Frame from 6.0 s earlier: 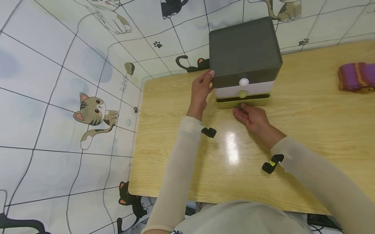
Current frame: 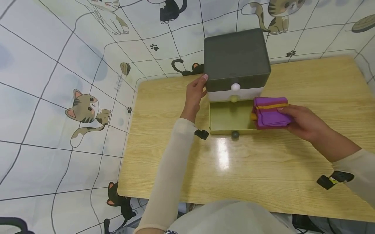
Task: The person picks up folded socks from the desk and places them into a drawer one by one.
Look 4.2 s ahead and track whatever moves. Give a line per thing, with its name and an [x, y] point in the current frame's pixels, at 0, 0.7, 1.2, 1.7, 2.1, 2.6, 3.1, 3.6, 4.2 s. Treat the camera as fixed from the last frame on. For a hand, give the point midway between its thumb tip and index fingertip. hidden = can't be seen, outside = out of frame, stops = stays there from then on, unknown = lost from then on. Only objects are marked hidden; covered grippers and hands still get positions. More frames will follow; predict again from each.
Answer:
folded purple socks with orange stripe: [271, 112] [239, 116] [232, 115] [233, 115] stops
right hand: [280, 109] [246, 111] [244, 110] [247, 109] [254, 111] [240, 144] [239, 140] [238, 135] [238, 124]

